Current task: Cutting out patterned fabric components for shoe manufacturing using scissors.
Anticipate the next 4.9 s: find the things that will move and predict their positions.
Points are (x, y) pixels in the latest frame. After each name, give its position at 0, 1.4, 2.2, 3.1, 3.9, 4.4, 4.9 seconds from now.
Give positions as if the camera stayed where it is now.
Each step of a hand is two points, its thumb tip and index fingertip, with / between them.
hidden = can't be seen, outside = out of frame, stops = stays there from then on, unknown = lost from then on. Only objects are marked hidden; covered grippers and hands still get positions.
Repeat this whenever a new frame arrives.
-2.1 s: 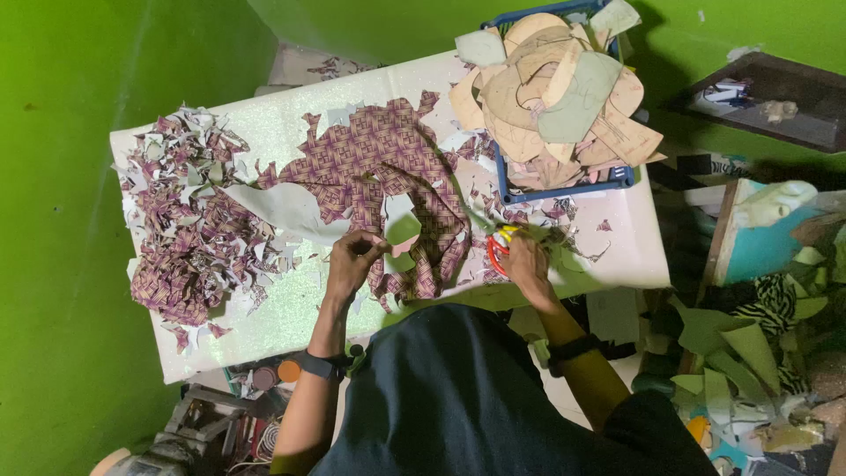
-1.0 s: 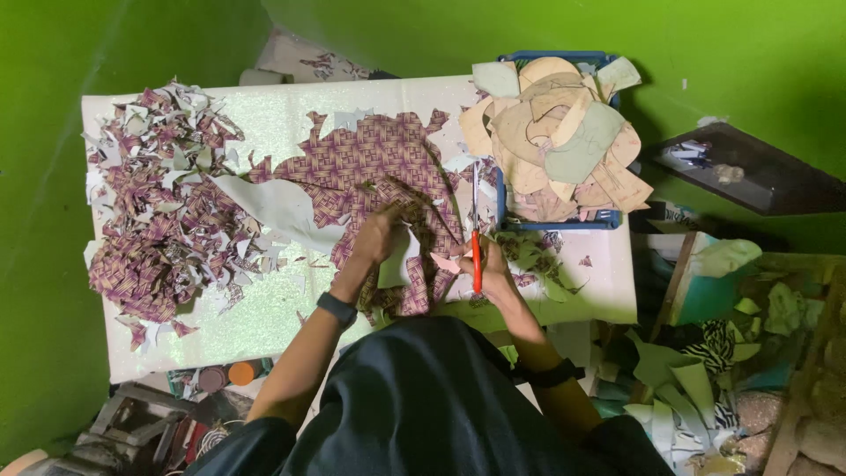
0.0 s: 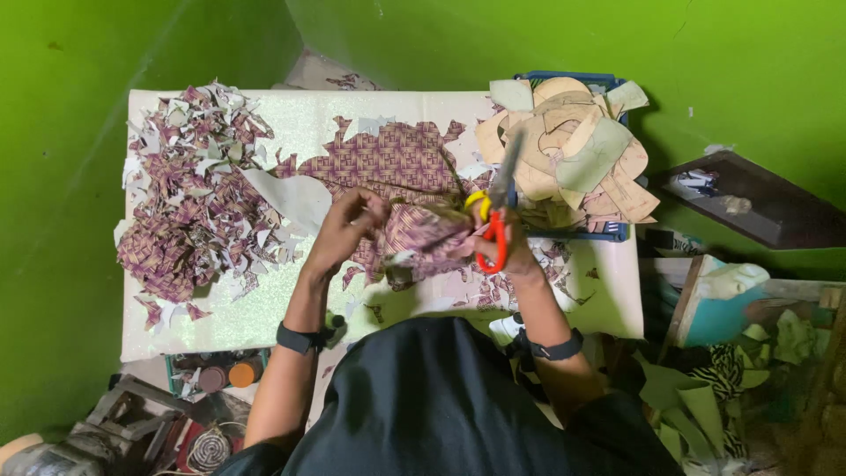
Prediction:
scissors with orange and yellow handles: (497, 209) (502, 227) (562, 163) (474, 189) (456, 190) (476, 188) (479, 186)
purple patterned fabric sheet: (386, 192) (395, 200) (394, 188) (396, 187) stops
small pink pattern template: hidden hidden (507, 187) (426, 211) (420, 206) (419, 204) (427, 209)
left hand: (375, 220)/(380, 208) (413, 221)/(421, 236) (376, 180)/(404, 173) (394, 193)/(423, 200) (407, 199)/(424, 200) (400, 201)/(412, 193) (407, 206)/(411, 198)
right hand: (469, 241)/(478, 226) (485, 260)/(489, 245) (522, 189)/(536, 181) (440, 213)/(456, 206) (436, 208)/(448, 206) (449, 209)/(457, 204) (444, 209)/(466, 196)

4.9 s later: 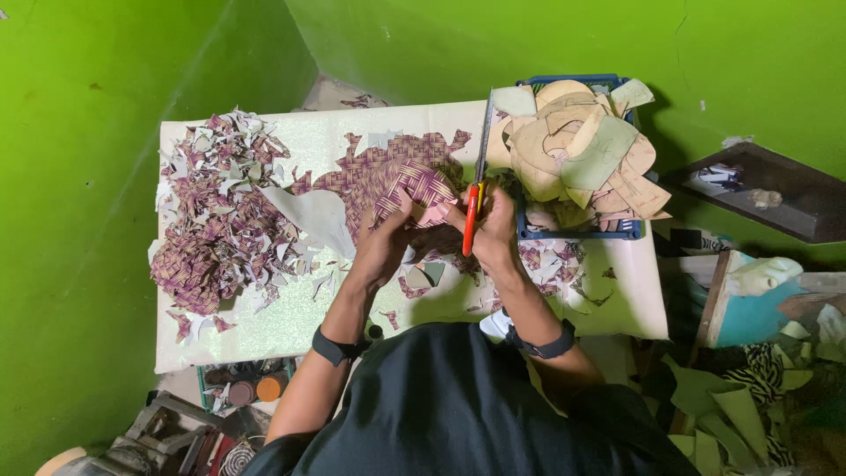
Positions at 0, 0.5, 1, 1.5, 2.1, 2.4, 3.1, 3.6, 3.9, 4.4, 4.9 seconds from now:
scissors with orange and yellow handles: (476, 186) (473, 190) (470, 191) (472, 191) (473, 210) (446, 246) (442, 246) (443, 243) (444, 242) (446, 245) (449, 254)
purple patterned fabric sheet: (400, 189) (401, 189) (401, 189) (402, 189) (394, 182) (382, 184) (388, 186) stops
small pink pattern template: (426, 210) (421, 211) (418, 212) (419, 213) (381, 192) (367, 189) (370, 202) (373, 203) (376, 205) (376, 207) (378, 213)
left hand: (405, 208)/(410, 200) (423, 216)/(411, 208) (413, 216)/(414, 212) (422, 217)/(416, 202) (388, 193)/(374, 180) (371, 192)/(356, 179) (376, 206)/(362, 192) (377, 207)/(357, 186) (379, 209)/(367, 193) (379, 210)/(368, 197) (379, 216)/(369, 189)
right hand: (442, 210)/(464, 196) (441, 212)/(465, 201) (441, 215)/(463, 203) (442, 214)/(462, 205) (463, 229)/(457, 235) (449, 260)/(441, 269) (442, 257)/(436, 274) (449, 255)/(447, 280) (452, 251)/(443, 275) (460, 251)/(447, 283) (470, 271)/(458, 293)

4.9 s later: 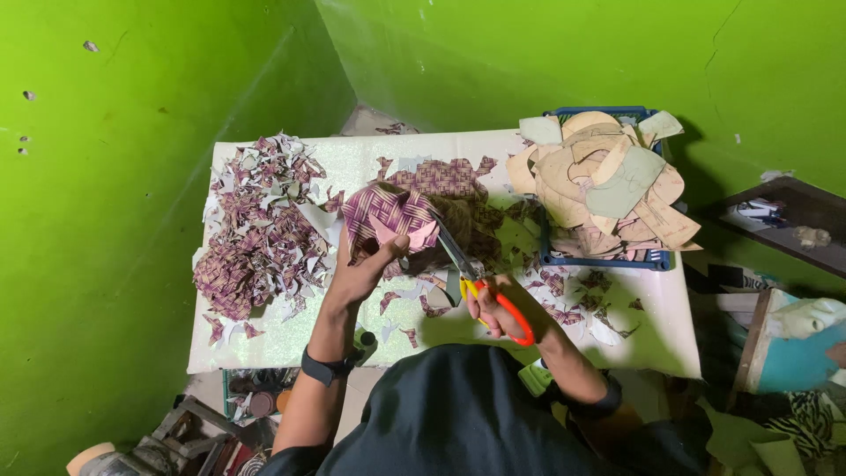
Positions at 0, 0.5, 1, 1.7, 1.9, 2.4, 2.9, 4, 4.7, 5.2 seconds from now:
scissors with orange and yellow handles: (471, 278) (474, 275) (473, 276) (478, 309) (466, 319) (429, 348) (434, 344) (426, 334) (405, 318) (397, 315)
purple patterned fabric sheet: (416, 209) (418, 210) (419, 210) (417, 230) (399, 237) (352, 250) (333, 246) (327, 241) (332, 239) (341, 236)
small pink pattern template: (403, 235) (409, 237) (408, 236) (386, 262) (371, 273) (340, 300) (323, 299) (324, 297) (342, 288) (357, 284)
left hand: (404, 238)/(396, 213) (412, 243)/(404, 230) (408, 242)/(401, 229) (386, 270)/(388, 220) (369, 281)/(383, 232) (332, 312)/(360, 270) (312, 312)/(346, 278) (311, 308)/(345, 270) (335, 301)/(356, 248) (355, 296)/(365, 244)
right hand: (490, 295)/(478, 317) (492, 300)/(471, 311) (496, 295)/(476, 315) (496, 339)/(494, 343) (489, 358)/(483, 348) (436, 359)/(431, 347) (426, 368)/(450, 367) (417, 391)/(453, 352) (402, 370)/(430, 338) (394, 360)/(415, 337)

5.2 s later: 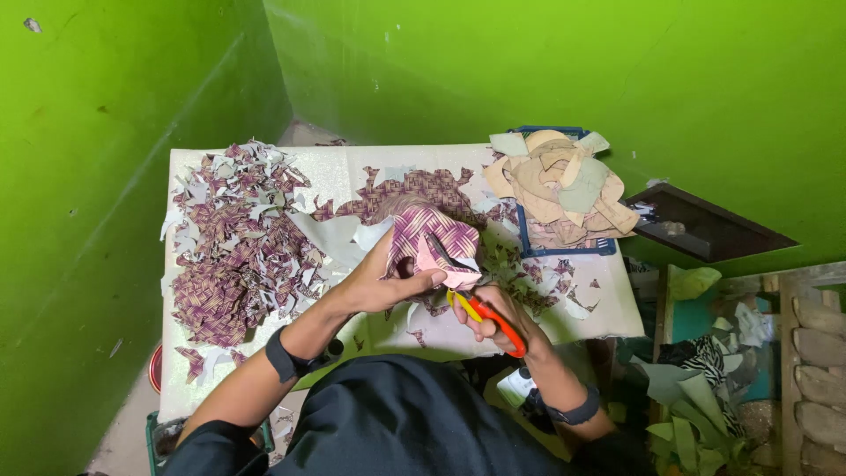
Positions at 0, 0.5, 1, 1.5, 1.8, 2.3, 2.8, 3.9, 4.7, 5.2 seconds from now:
scissors with orange and yellow handles: (465, 296) (459, 298) (456, 300) (456, 303) (455, 304) (460, 305) (462, 305) (476, 306) (477, 238) (488, 220)
purple patterned fabric sheet: (420, 222) (420, 223) (420, 224) (420, 225) (421, 224) (424, 223) (425, 223) (423, 233) (425, 246) (420, 240)
small pink pattern template: (438, 267) (442, 268) (441, 269) (441, 273) (440, 274) (445, 279) (447, 286) (406, 302) (416, 246) (426, 215)
left hand: (438, 278)/(442, 229) (441, 277)/(434, 233) (443, 280)/(436, 236) (441, 284)/(434, 238) (440, 283)/(432, 239) (443, 288)/(437, 243) (448, 298)/(440, 251) (394, 321)/(424, 295) (406, 256)/(448, 235) (422, 221)/(409, 165)
right hand: (492, 328)/(467, 321) (491, 333)/(460, 327) (489, 336)/(452, 331) (485, 337)/(455, 333) (482, 333)/(461, 339) (483, 335)/(454, 335) (492, 339)/(461, 336) (516, 343)/(494, 325) (502, 248)/(477, 253) (446, 249)/(458, 242)

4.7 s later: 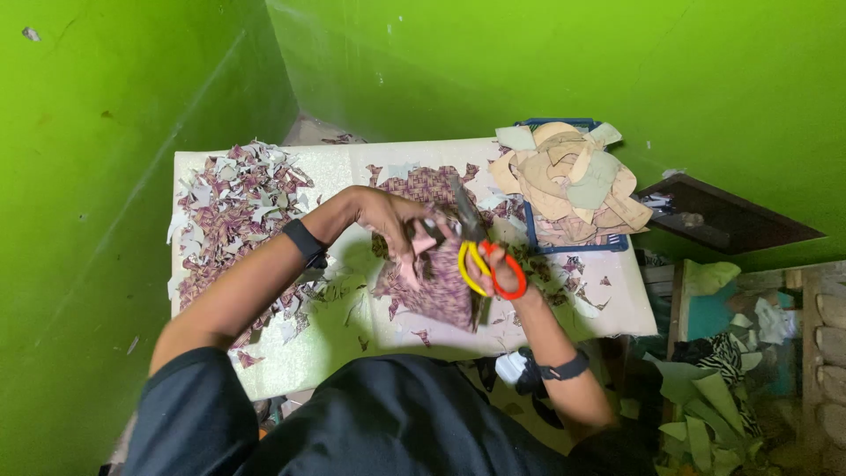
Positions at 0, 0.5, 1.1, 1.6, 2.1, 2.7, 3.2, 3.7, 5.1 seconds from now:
scissors with orange and yellow handles: (478, 242) (488, 225) (484, 236) (500, 243) (487, 252) (485, 253) (478, 278) (467, 304) (463, 295)
small pink pattern template: (416, 251) (424, 222) (420, 242) (423, 253) (425, 273) (430, 276) (413, 232) (417, 229) (429, 236)
left hand: (406, 262)/(448, 240) (421, 227)/(406, 172) (411, 244)/(385, 199) (413, 257)/(404, 224) (415, 277)/(424, 265) (428, 288)/(424, 277) (409, 239)/(401, 215) (410, 233)/(394, 208) (423, 240)/(411, 222)
right hand: (503, 253)/(479, 257) (446, 254)/(459, 247) (439, 246)/(460, 245) (446, 253)/(469, 253) (436, 265)/(461, 262) (438, 266)/(464, 261) (446, 290)/(460, 283) (463, 334)/(446, 309) (457, 323)/(442, 296)

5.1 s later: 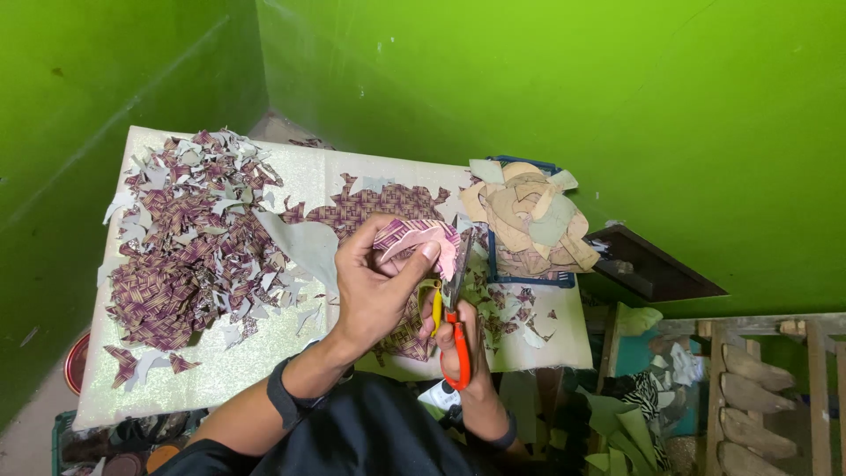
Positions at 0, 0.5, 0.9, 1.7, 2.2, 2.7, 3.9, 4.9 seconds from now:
scissors with orange and yellow handles: (451, 308) (448, 306) (449, 309) (453, 310) (453, 309) (459, 304) (454, 329) (455, 325)
small pink pattern template: (434, 246) (425, 241) (427, 247) (433, 254) (435, 257) (431, 259) (427, 271) (426, 278)
left hand: (428, 249)/(417, 230) (424, 245)/(415, 226) (427, 253)/(421, 233) (433, 260)/(432, 241) (437, 265)/(436, 244) (435, 269)/(435, 249) (427, 274)/(420, 253) (429, 282)/(422, 257)
right hand: (447, 335)/(426, 307) (434, 327)/(428, 323) (449, 342)/(428, 318) (452, 341)/(432, 321) (454, 333)/(431, 323) (463, 333)/(441, 330) (459, 364)/(435, 339) (462, 370)/(451, 344)

